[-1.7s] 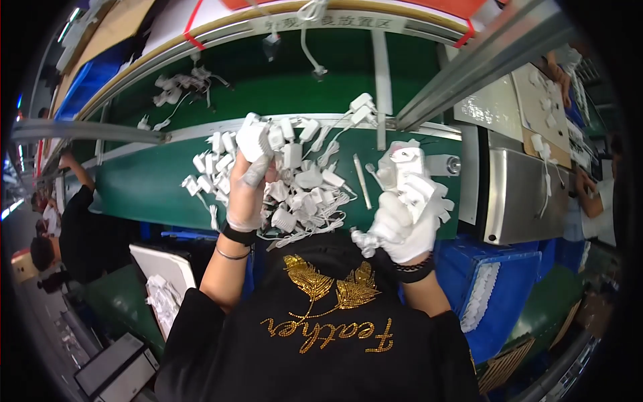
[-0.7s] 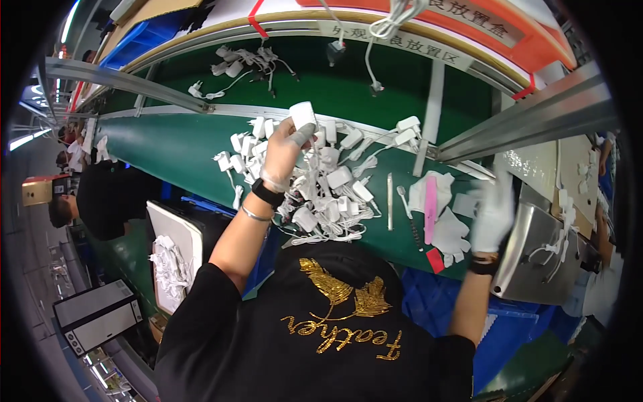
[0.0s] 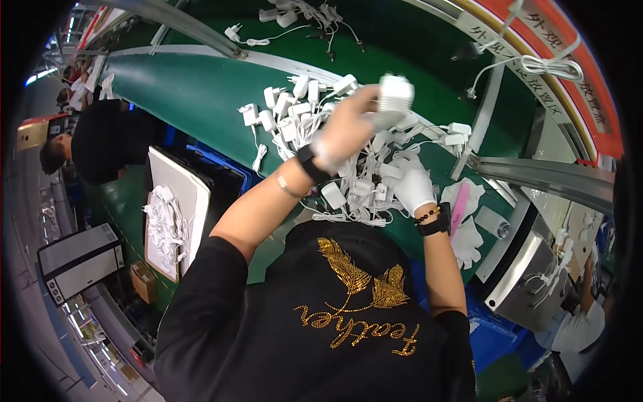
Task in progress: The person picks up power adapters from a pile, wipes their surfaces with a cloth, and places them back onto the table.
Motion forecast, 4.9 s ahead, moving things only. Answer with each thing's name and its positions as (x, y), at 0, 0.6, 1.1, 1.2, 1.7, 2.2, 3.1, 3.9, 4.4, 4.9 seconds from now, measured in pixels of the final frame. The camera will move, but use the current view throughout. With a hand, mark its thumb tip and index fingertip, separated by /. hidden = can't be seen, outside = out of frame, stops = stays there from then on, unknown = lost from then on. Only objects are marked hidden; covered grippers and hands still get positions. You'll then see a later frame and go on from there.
white power adapter: (396, 94) hidden hidden hidden (351, 121) (376, 172) (378, 201) (380, 201) (381, 227) (363, 209)
white power adapter: hidden (392, 164) (392, 173) (392, 164) (388, 142) (413, 194) (416, 216) (413, 213) (414, 219) (395, 199)
left hand: (398, 118)/(394, 92) (363, 120)/(355, 107) (364, 114)/(357, 107) (362, 110)/(352, 97) (338, 136)/(353, 125) (383, 210)/(367, 129) (383, 227)/(390, 173) (392, 237)/(399, 173) (401, 232)/(408, 203) (386, 220)/(377, 193)
right hand: (386, 179)/(391, 167) (389, 187)/(395, 174) (384, 194)/(383, 181) (387, 184)/(385, 169) (383, 184)/(391, 156) (393, 222)/(426, 160) (391, 234)/(418, 191) (384, 230)/(430, 180) (386, 232)/(429, 176) (435, 181)/(420, 159)

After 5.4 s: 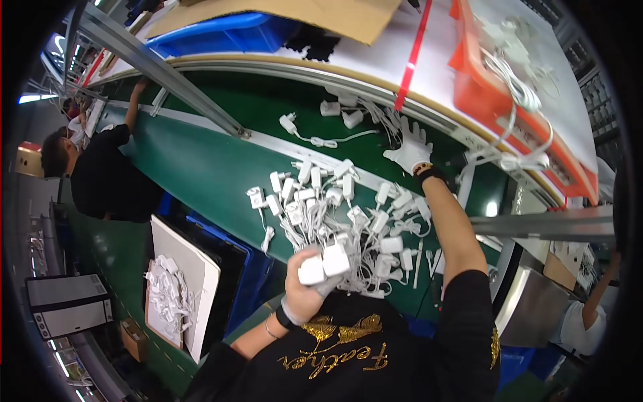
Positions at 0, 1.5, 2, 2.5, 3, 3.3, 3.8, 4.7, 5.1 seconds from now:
white power adapter: (311, 270) (373, 252) (384, 277) (371, 289) (379, 285) (379, 283) (378, 284) (377, 283) (384, 286)
white power adapter: (336, 260) hidden (409, 271) (396, 276) (403, 273) (403, 273) (399, 274) (399, 274) (407, 276)
bunch of white power adapters: (362, 109) (375, 183) stops
small white brush: (430, 263) (435, 266) (435, 261) (435, 284) (425, 302) (441, 291) (425, 307) (433, 302) (420, 312)
left hand: (341, 280)/(316, 253) (392, 292)/(348, 183) (403, 288)/(396, 260) (391, 286)/(389, 275) (392, 284)/(391, 271) (393, 289)/(389, 272) (390, 285)/(390, 267) (391, 287)/(387, 266) (396, 288)/(394, 268)
right hand: (388, 150)/(404, 120) (424, 278)/(430, 269) (432, 274)/(434, 267) (421, 294)/(426, 291) (424, 299)/(427, 296) (430, 293)/(434, 292) (408, 304)/(414, 301) stops

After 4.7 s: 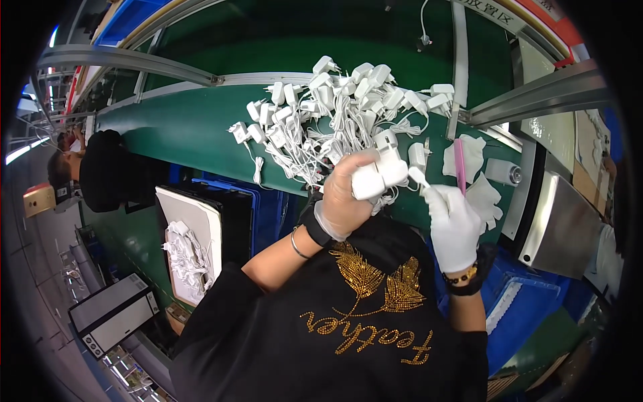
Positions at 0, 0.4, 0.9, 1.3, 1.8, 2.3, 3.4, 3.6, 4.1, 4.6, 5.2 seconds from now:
white power adapter: (367, 182) (376, 184) (380, 182) (376, 187) (353, 178) (392, 179) (386, 197) (383, 196) (384, 194) (390, 188) (395, 194)
white power adapter: (392, 168) (402, 169) (401, 169) (398, 177) (377, 174) (413, 174) (407, 191) (405, 189) (410, 189) (406, 189) (417, 190)
small white brush: (423, 182) (402, 195) (378, 204) (433, 168) (435, 153) stops
small clear bottle: (503, 172) (503, 172) (503, 172) (503, 172) (503, 172) (522, 177) (506, 177) stops
left hand: (388, 188)/(371, 158) (393, 188)/(380, 158) (393, 187)/(385, 156) (389, 191)/(383, 156) (378, 192)/(353, 134) (396, 189)/(385, 127) (390, 205)/(395, 147) (390, 204)/(392, 146) (398, 207)/(389, 145) (386, 201)/(398, 149) (402, 200)/(402, 148)
right hand: (413, 201)/(420, 199) (410, 204)/(416, 200) (389, 216)/(396, 210) (439, 179)/(437, 180) (491, 175)/(511, 168) (519, 180)/(527, 179) (383, 231)/(383, 199) (386, 222)/(389, 190) (401, 215)/(426, 167) (380, 224)/(379, 196) (415, 195)/(429, 159)

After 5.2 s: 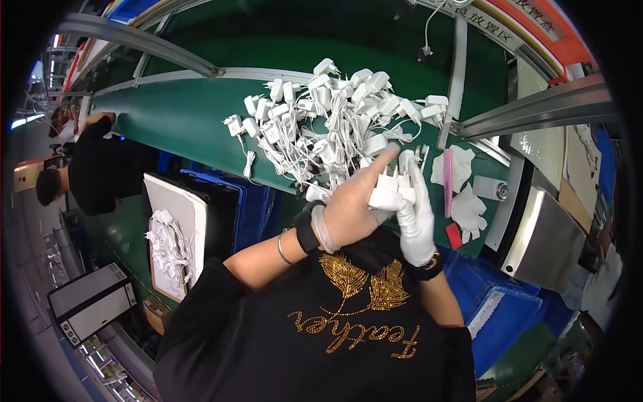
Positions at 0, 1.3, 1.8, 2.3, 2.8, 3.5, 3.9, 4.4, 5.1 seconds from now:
white power adapter: (385, 194) (508, 213) (515, 228) (590, 228) hidden hidden hidden hidden hidden
white power adapter: (406, 191) (505, 173) (516, 194) (594, 214) hidden hidden hidden hidden hidden
white power adapter: hidden hidden hidden hidden (358, 81) (278, 83) (152, 156) (249, 139) (356, 151)
white power adapter: hidden hidden hidden hidden hidden hidden hidden (372, 69) (395, 158)
left hand: (391, 201)/(395, 150) (370, 173)/(376, 156) (373, 191)/(383, 177) (352, 164)/(354, 154) (366, 86)/(357, 73) (289, 75)/(286, 51) (144, 190)/(134, 106) (270, 151)/(237, 111) (365, 186)/(355, 118)
right hand: (404, 195)/(419, 164) (508, 198)/(473, 154) (519, 218)/(496, 175) (604, 228)/(601, 210) (588, 197)/(589, 191) (422, 114)/(425, 98) (358, 71)/(374, 71) (372, 68)/(376, 56) (372, 185)/(406, 125)

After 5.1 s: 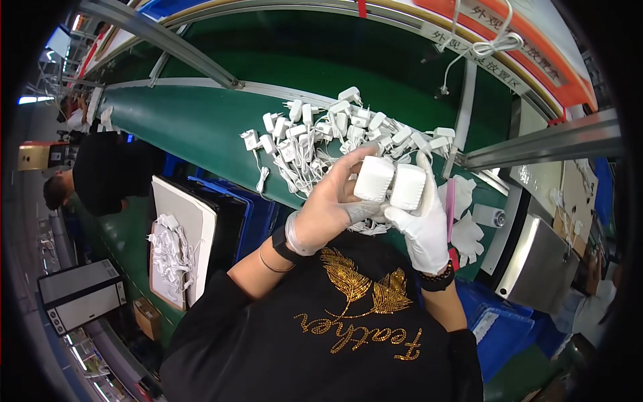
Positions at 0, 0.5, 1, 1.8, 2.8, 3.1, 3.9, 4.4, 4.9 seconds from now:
white power adapter: (374, 179) (375, 198) (374, 201) (373, 211) (371, 202) (453, 183) (478, 204) (543, 232) (585, 247)
white power adapter: (407, 187) (410, 202) (405, 207) (403, 208) (387, 201) (479, 183) (482, 176) (562, 224) (591, 235)
white power adapter: hidden hidden hidden hidden hidden (376, 120) (334, 77) (328, 135) (297, 149)
left hand: (380, 212)/(374, 148) (382, 221)/(375, 176) (384, 226)/(379, 182) (388, 225)/(392, 185) (381, 217)/(381, 173) (381, 147)/(374, 118) (357, 91)/(355, 66) (318, 142)/(328, 116) (310, 163)/(301, 131)
right hand: (386, 210)/(417, 157) (386, 223)/(407, 181) (386, 225)/(405, 186) (382, 227)/(410, 162) (365, 214)/(401, 169) (488, 185)/(454, 153) (483, 189)/(453, 153) (567, 246)/(550, 209) (593, 227)/(594, 233)

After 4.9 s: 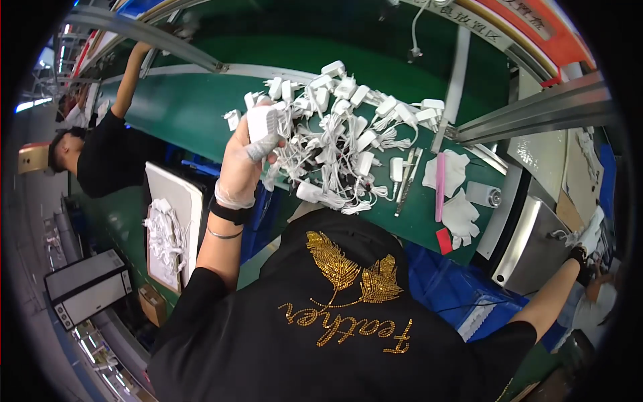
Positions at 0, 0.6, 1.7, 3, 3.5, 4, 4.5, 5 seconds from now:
white power adapter: (262, 125) (184, 129) (321, 145) (347, 173) (345, 178) (344, 182) stops
white power adapter: (309, 192) (299, 194) (374, 150) (380, 172) (376, 174) (372, 175) stops
left hand: (273, 137)/(267, 107) (200, 133)/(182, 104) (329, 171)/(314, 113) (361, 200)/(359, 147) (354, 189)/(339, 132) (354, 187)/(341, 139) (354, 187)/(342, 137) (355, 191)/(335, 143)
right hand: (597, 213)/(598, 219) (306, 211)/(291, 190) (361, 159)/(389, 119) (354, 194)/(391, 138) (282, 212)/(310, 130) (414, 175)/(405, 136) (448, 170)/(449, 157) (380, 175)/(381, 151)

